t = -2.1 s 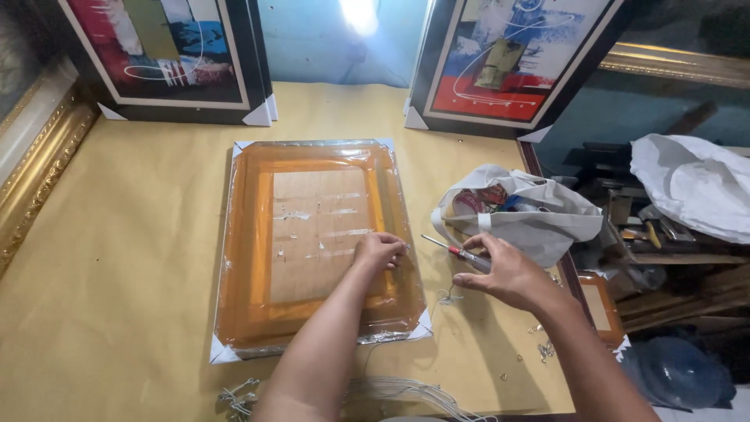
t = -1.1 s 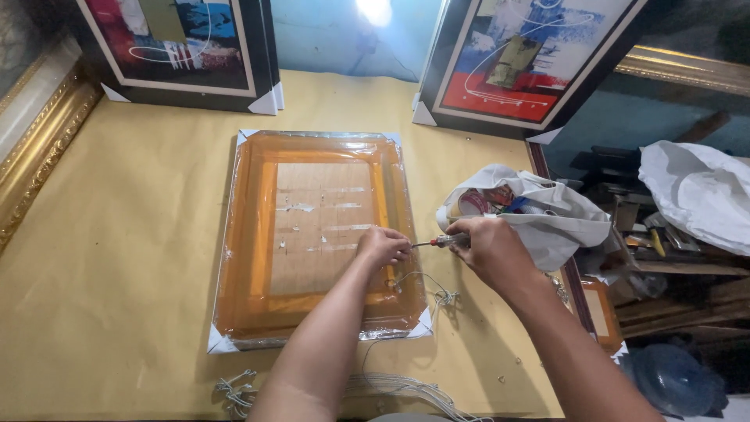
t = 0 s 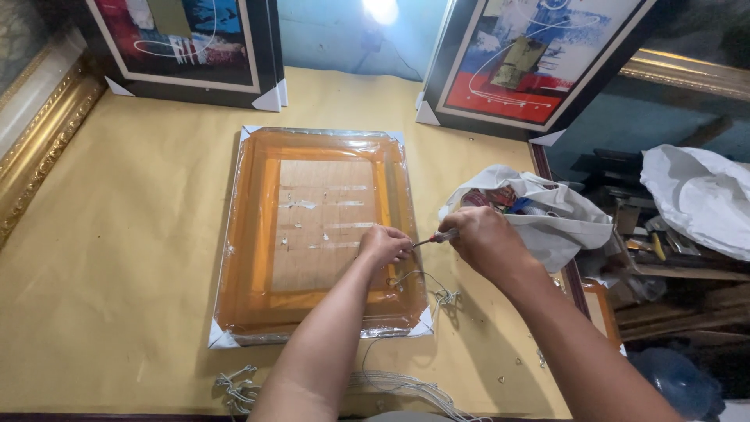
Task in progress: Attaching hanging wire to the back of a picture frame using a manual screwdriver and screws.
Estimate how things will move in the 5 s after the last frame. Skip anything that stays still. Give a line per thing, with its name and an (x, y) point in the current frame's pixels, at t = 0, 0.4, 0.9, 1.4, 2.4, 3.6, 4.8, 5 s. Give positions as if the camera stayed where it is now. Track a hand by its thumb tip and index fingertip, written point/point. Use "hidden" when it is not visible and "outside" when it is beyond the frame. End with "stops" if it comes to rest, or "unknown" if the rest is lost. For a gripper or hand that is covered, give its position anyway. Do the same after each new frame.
right hand: (454, 237)/(438, 231) (451, 236)/(442, 230) (441, 228)/(434, 226) (449, 223)/(441, 218) (442, 228)/(439, 233) (432, 212)/(449, 227) (442, 219)/(460, 220) (455, 228)/(439, 227)

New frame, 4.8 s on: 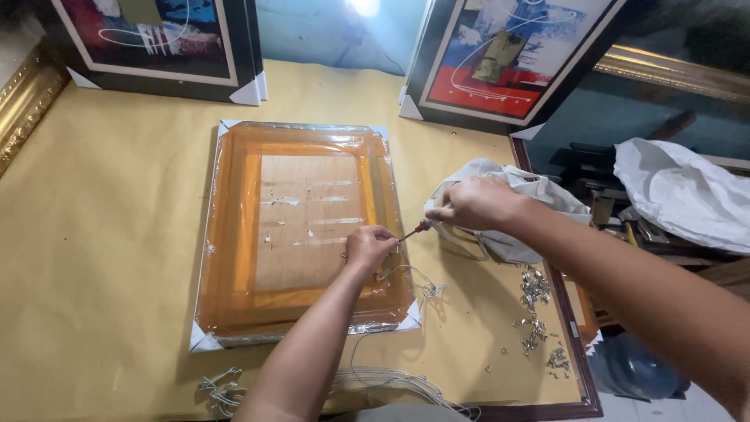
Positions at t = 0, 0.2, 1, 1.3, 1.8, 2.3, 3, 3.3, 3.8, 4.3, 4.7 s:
right hand: (426, 213)/(444, 214) (439, 222)/(423, 221) (426, 200)/(440, 220) (431, 221)/(418, 226) (436, 214)/(423, 219) (425, 221)/(423, 206) (428, 217)/(419, 225) (416, 205)/(430, 220) (420, 224)/(415, 222) (424, 216)/(416, 226) (425, 220)/(422, 221)

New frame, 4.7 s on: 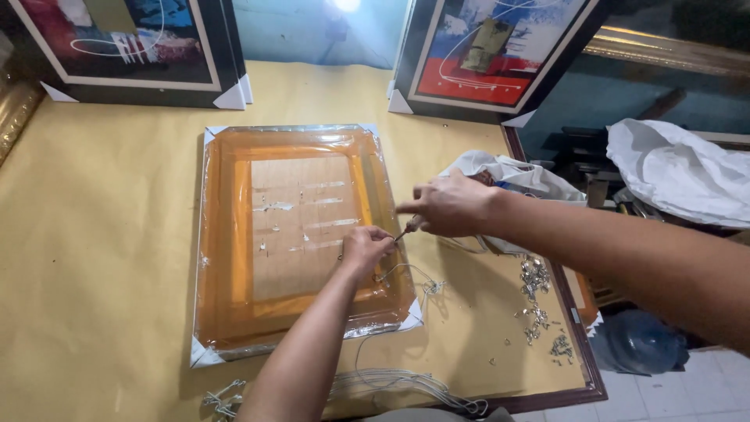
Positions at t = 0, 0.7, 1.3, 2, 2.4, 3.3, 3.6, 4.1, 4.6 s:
right hand: (424, 221)/(420, 223) (423, 219)/(415, 223) (417, 229)/(425, 216) (410, 225)/(425, 226) (411, 222)/(411, 228) (426, 216)/(421, 230) (412, 228)/(421, 227) (430, 234)/(436, 231) (406, 230)/(405, 228)

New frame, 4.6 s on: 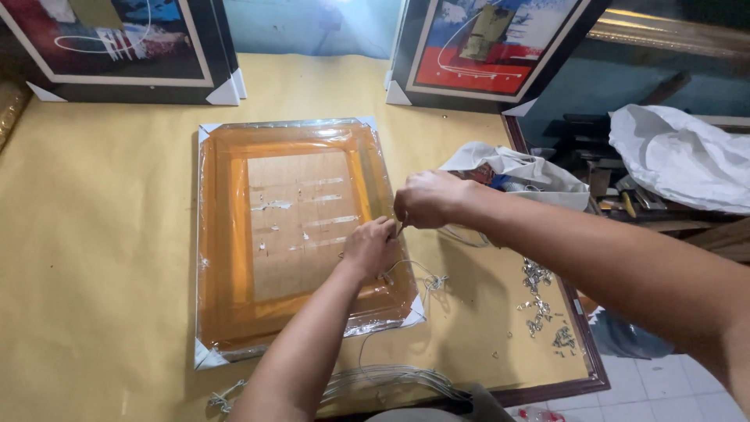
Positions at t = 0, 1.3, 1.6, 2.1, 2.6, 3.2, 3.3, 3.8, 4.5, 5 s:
red-collared screwdriver: (403, 223) (409, 224) (428, 226) (443, 261) (403, 259) (350, 262) (351, 262) (383, 254) (360, 254) (364, 254)
small metal ring hanger: hidden hidden hidden hidden (358, 271) (340, 295) (341, 295) (345, 295) (341, 280) (337, 284)
left hand: (392, 242)/(388, 241) (392, 240)/(388, 237) (391, 240)/(388, 236) (402, 241)/(400, 232) (349, 302)/(333, 267) (336, 298)/(334, 292) (337, 298)/(335, 293) (340, 299)/(339, 299) (338, 289)/(340, 281) (340, 296)/(340, 285)
right hand: (403, 224)/(402, 222) (421, 224)/(411, 230) (433, 216)/(436, 226) (460, 275)/(451, 279) (411, 295)/(402, 274) (355, 274)/(361, 265) (356, 273)/(362, 266) (368, 261)/(374, 261) (341, 271)/(345, 259) (349, 271)/(349, 266)

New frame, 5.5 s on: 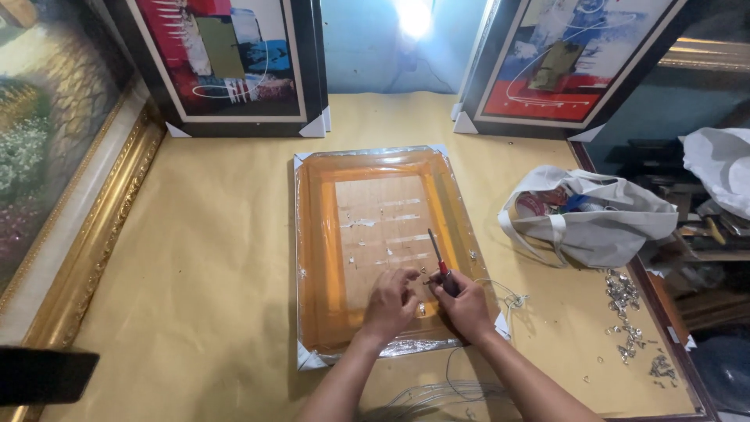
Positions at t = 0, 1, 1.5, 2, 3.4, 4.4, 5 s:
red-collared screwdriver: (444, 270) (434, 274) (432, 276) (429, 281) stops
right hand: (433, 286)/(430, 277) (427, 293)/(426, 288) (424, 294)/(423, 287) (423, 300)/(423, 291) (417, 297)/(421, 289) (420, 298)/(429, 299) (420, 294)/(426, 291)

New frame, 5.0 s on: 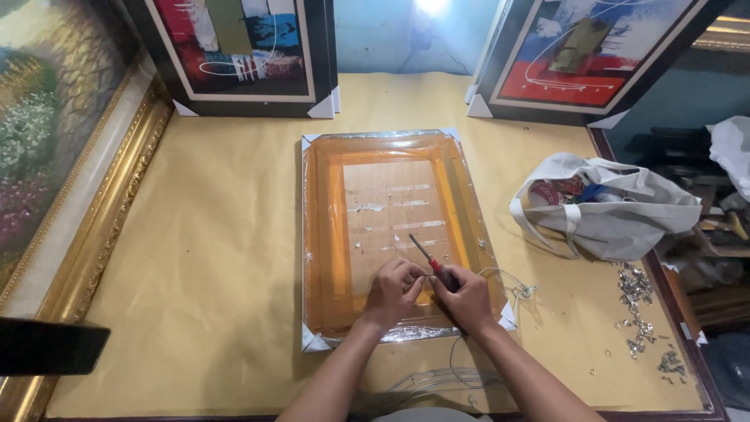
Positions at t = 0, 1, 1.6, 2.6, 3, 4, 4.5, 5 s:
red-collared screwdriver: (436, 266) (436, 267) (437, 264) (435, 268) (432, 266) (448, 241) (447, 240) (448, 248)
left hand: (425, 280)/(425, 276) (426, 277)/(425, 274) (426, 280)/(424, 275) (426, 279)/(420, 278) (425, 282)/(416, 284) (413, 265)/(413, 267) stops
right hand: (429, 281)/(435, 278) (429, 281)/(435, 278) (431, 279)/(437, 279) (428, 280)/(435, 281) (428, 280)/(438, 284) (451, 259)/(458, 261) (434, 257)/(438, 264) (431, 265)/(435, 265)

